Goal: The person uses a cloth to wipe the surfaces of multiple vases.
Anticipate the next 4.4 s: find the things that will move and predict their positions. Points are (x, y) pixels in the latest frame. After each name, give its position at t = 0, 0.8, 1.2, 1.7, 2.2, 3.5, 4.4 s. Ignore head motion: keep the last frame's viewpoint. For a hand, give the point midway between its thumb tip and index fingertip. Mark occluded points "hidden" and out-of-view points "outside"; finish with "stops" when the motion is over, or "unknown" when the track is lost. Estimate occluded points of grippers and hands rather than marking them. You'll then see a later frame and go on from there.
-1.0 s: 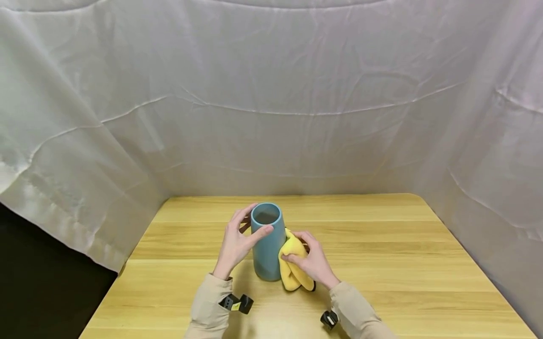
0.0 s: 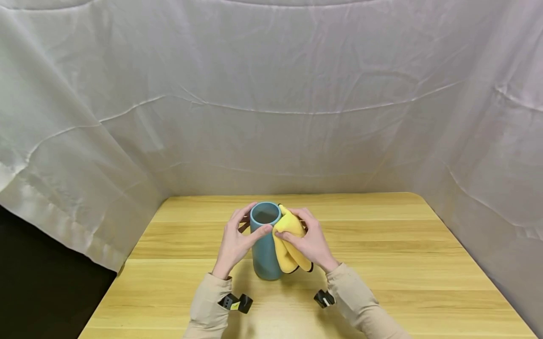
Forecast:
yellow cloth: (291, 239) (294, 260) (294, 258) (291, 237) (292, 247) (291, 239) (294, 261)
right hand: (282, 222) (286, 245) (285, 241) (281, 220) (282, 231) (281, 222) (285, 244)

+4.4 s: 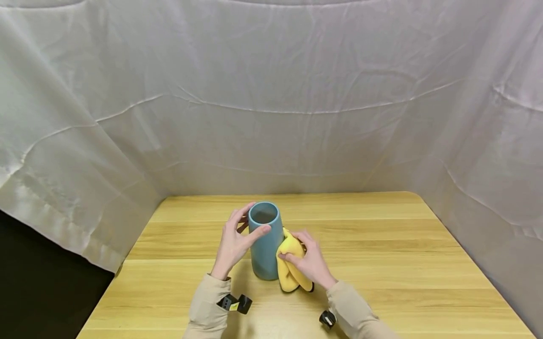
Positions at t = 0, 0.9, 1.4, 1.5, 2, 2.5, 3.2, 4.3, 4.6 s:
yellow cloth: (293, 261) (291, 246) (290, 240) (290, 241) (294, 262) (293, 262) (289, 239) (293, 260) (292, 255)
right hand: (284, 244) (281, 229) (279, 223) (279, 225) (284, 246) (284, 245) (280, 222) (284, 244) (283, 238)

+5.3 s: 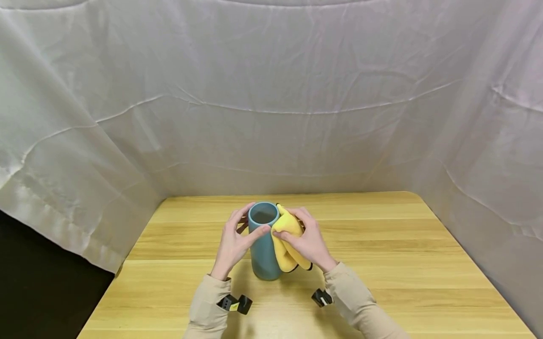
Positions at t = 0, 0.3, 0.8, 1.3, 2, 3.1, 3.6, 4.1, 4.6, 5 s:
yellow cloth: (289, 238) (291, 248) (293, 260) (291, 253) (288, 239) (291, 254) (289, 238) (291, 254) (292, 259) (291, 246)
right hand: (279, 222) (281, 231) (284, 244) (282, 237) (279, 223) (283, 238) (279, 221) (282, 238) (283, 243) (280, 228)

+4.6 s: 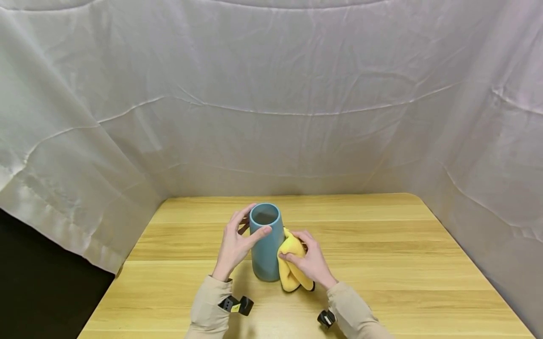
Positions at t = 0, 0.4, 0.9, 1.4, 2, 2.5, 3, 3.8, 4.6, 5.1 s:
yellow cloth: (294, 260) (292, 247) (290, 238) (293, 261) (293, 259) (290, 238) (292, 249) (293, 258) (291, 241) (293, 257)
right hand: (284, 244) (281, 229) (279, 222) (283, 243) (283, 241) (280, 221) (282, 232) (284, 242) (281, 225) (283, 242)

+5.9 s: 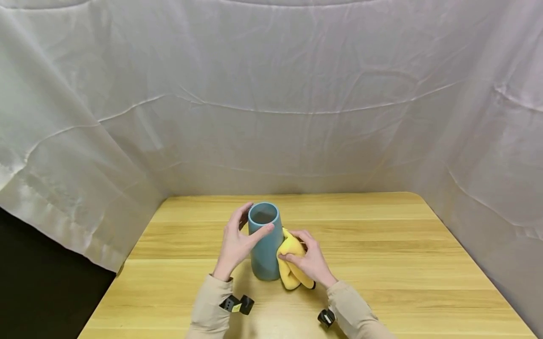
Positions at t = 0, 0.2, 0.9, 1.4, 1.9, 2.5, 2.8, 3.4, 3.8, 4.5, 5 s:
yellow cloth: (293, 259) (293, 259) (293, 259) (291, 247) (291, 239) (294, 257) (294, 258) (292, 247) (292, 238) (293, 258) (292, 245)
right hand: (284, 244) (284, 244) (285, 244) (283, 231) (281, 221) (284, 241) (284, 242) (282, 230) (280, 223) (283, 243) (281, 227)

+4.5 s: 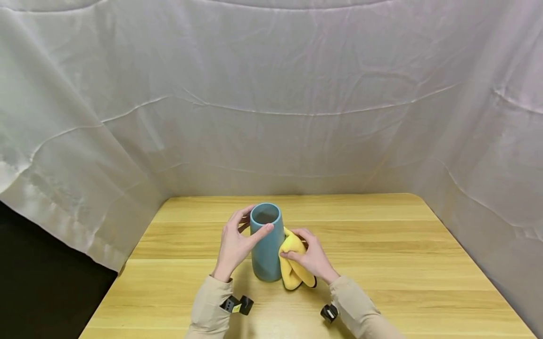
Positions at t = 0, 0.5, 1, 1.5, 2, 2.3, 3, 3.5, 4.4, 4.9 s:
yellow cloth: (294, 258) (293, 245) (292, 239) (295, 261) (293, 257) (291, 239) (294, 254) (295, 261) (292, 237) (294, 257)
right hand: (284, 243) (283, 228) (281, 224) (285, 245) (285, 241) (281, 224) (284, 238) (285, 245) (281, 221) (284, 241)

